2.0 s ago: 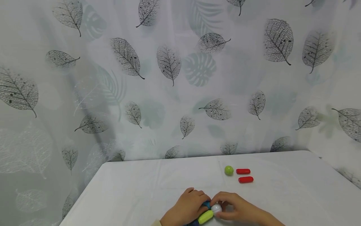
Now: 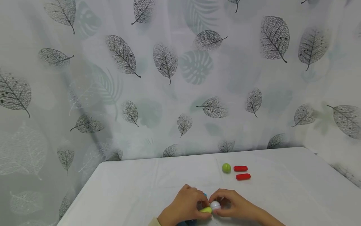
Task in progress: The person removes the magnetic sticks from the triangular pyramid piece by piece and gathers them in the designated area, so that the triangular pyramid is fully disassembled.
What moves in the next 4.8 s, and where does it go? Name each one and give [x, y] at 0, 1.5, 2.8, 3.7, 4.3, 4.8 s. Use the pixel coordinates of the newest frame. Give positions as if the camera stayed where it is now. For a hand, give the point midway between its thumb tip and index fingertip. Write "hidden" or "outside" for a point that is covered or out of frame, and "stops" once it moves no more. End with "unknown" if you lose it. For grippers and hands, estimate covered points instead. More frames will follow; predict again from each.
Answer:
white ball: [215, 207] [229, 177] stops
yellow-green magnetic stick: [205, 210] [204, 214] [204, 214] [207, 207] [211, 204] [213, 203]
light blue magnetic stick: hidden [201, 194] [201, 194] [196, 189] [201, 186] [201, 186]
light blue magnetic stick: hidden hidden [178, 219] [182, 218] [184, 219] [189, 220]
dark blue ball: hidden hidden [188, 219] [195, 210] [200, 209] [202, 208]
left hand: [212, 212] [211, 216] [207, 213] [204, 213] [205, 211] [207, 210]
right hand: [214, 207] [228, 178] [228, 178] [218, 191] [212, 205] [208, 206]

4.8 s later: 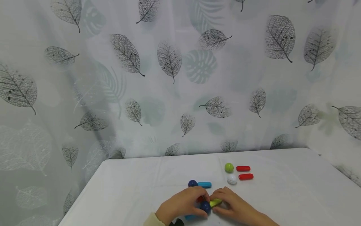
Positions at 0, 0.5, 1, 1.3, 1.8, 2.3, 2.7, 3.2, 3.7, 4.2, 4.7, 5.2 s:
yellow-green magnetic stick: [215, 202] [217, 204] [219, 204] [223, 204] [237, 201] [247, 192] [250, 189] stops
light blue magnetic stick: [204, 185] [204, 185] [204, 185] [204, 185] [204, 185] [204, 185] [204, 185] [204, 185] [204, 185] [204, 186] [216, 195] [223, 207]
dark blue ball: [193, 184] [193, 184] [193, 184] [193, 184] [193, 184] [193, 184] [193, 184] [193, 184] [193, 185] [193, 186] [204, 191] [210, 201]
dark blue ball: [205, 207] [205, 208] [206, 207] [206, 208] [206, 208] [205, 208] [205, 208] [205, 208] [205, 209] [205, 208] [208, 218] [211, 225]
red magnetic stick: [200, 199] [200, 200] [200, 200] [201, 201] [201, 200] [201, 200] [201, 200] [200, 200] [197, 194] [197, 195] [205, 201] [211, 215]
left hand: [210, 209] [210, 210] [210, 210] [210, 211] [210, 211] [210, 211] [210, 211] [210, 211] [206, 197] [203, 191] [212, 199] [214, 202]
right hand: [211, 206] [210, 207] [211, 206] [215, 206] [229, 202] [240, 194] [244, 192] [245, 189] [247, 188] [248, 186] [246, 185] [236, 192]

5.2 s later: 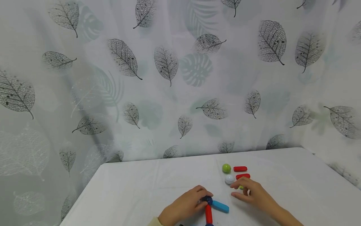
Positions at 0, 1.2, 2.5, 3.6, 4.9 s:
light blue magnetic stick: [221, 207] [225, 206] [245, 199] [252, 194] [252, 195]
dark blue ball: [208, 201] [213, 204] [212, 204] [208, 202] [202, 222]
dark blue ball: [209, 225] hidden hidden [226, 225] [216, 197]
red magnetic stick: [209, 214] [216, 218] [216, 218] [216, 215] [209, 206]
right hand: [232, 191] [220, 208] [239, 201] [248, 196] [240, 200]

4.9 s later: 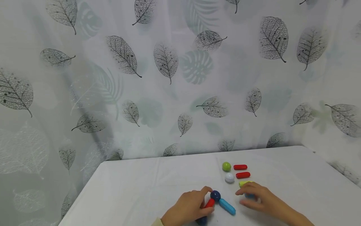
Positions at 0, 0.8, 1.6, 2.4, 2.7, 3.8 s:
light blue magnetic stick: [227, 207] [232, 210] [235, 213] [251, 208] [257, 206] [257, 204]
dark blue ball: [215, 196] [218, 208] [220, 211] [219, 211] [219, 211] [217, 213]
red magnetic stick: [209, 205] [220, 220] [222, 222] [222, 222] [221, 222] [229, 221]
left hand: [215, 204] [222, 212] [223, 213] [222, 214] [222, 214] [227, 218]
right hand: [240, 199] [229, 212] [228, 213] [246, 211] [252, 208] [255, 207]

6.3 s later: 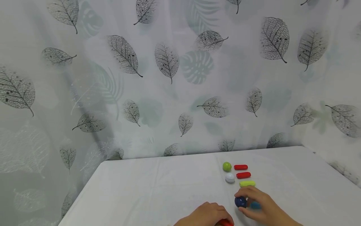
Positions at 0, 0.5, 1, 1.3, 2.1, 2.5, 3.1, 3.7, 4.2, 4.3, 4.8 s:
dark blue ball: [240, 202] [237, 190] [234, 188] stops
red magnetic stick: [225, 223] [224, 222] [224, 222] [223, 221] [228, 217] [229, 216] [230, 217] [250, 214] [262, 217] stops
left hand: outside outside outside [227, 225] [220, 220] [221, 220] stops
right hand: [239, 204] [235, 191] [232, 190] [232, 189] [229, 206] [224, 219] [225, 218] [245, 218] [256, 221] stops

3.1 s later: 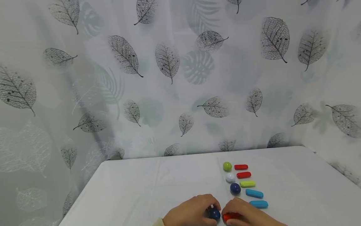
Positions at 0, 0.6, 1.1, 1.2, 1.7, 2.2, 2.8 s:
dark blue ball: [214, 214] [214, 214] [214, 214] [214, 214] [216, 215] [229, 214] [238, 205]
red magnetic stick: [231, 217] [250, 214] [263, 217] stops
left hand: [220, 217] [220, 217] [219, 217] [219, 217] [221, 217] [234, 216] [244, 208]
right hand: [226, 218] [245, 218] [256, 220] [257, 220] stops

